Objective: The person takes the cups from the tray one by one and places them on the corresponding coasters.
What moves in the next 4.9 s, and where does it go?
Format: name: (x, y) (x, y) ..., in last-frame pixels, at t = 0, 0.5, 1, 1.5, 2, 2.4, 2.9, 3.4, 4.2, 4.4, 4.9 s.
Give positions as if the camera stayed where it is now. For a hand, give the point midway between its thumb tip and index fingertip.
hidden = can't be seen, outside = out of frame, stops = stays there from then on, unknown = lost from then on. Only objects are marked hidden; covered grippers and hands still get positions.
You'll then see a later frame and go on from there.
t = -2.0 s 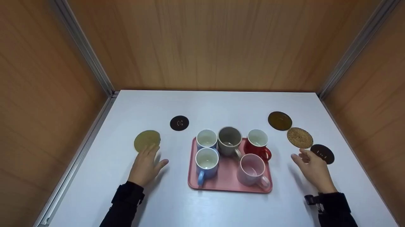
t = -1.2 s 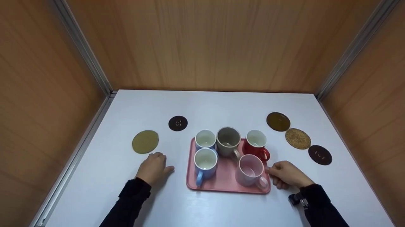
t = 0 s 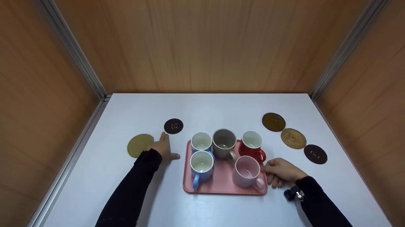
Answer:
small dark brown coaster: (173, 126) (175, 126) (178, 124) (183, 122) (184, 119) (180, 115) stops
olive green coaster: (140, 146) (140, 146) (140, 146) (140, 146) (140, 146) (140, 146) (140, 146) (140, 146) (143, 145) (149, 146) (169, 142)
left hand: (170, 145) (173, 142) (177, 136) (179, 131) (181, 128) (179, 123) (177, 128) (146, 162) (143, 159) (149, 160) (168, 156)

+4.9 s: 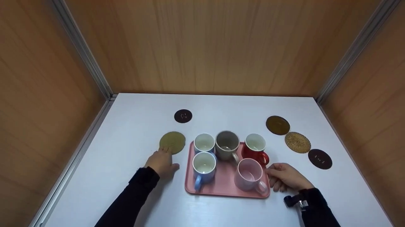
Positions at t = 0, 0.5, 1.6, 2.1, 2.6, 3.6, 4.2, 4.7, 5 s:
olive green coaster: (172, 143) (181, 139) (185, 136) (185, 136) (185, 136) (190, 133) (197, 127) (198, 122) (198, 121)
left hand: (171, 157) (178, 153) (182, 148) (182, 148) (182, 149) (183, 142) (194, 137) (194, 130) (193, 130)

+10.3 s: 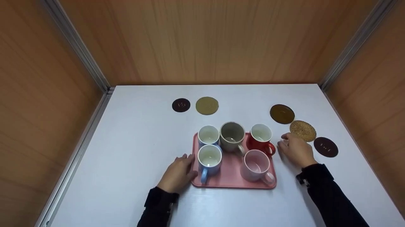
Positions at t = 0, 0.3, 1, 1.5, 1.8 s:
right hand: (278, 140) (277, 139) (277, 130) (276, 131) unknown

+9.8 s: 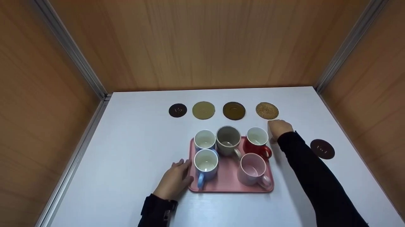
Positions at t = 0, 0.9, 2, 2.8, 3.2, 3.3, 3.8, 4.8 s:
larger dark brown coaster: (322, 149) (322, 149) (322, 149) (322, 149) (322, 149) (322, 149) (322, 149) (307, 133)
right hand: (270, 136) (269, 140) (303, 155) (316, 165) (315, 169) (315, 169) (315, 161) (300, 144)

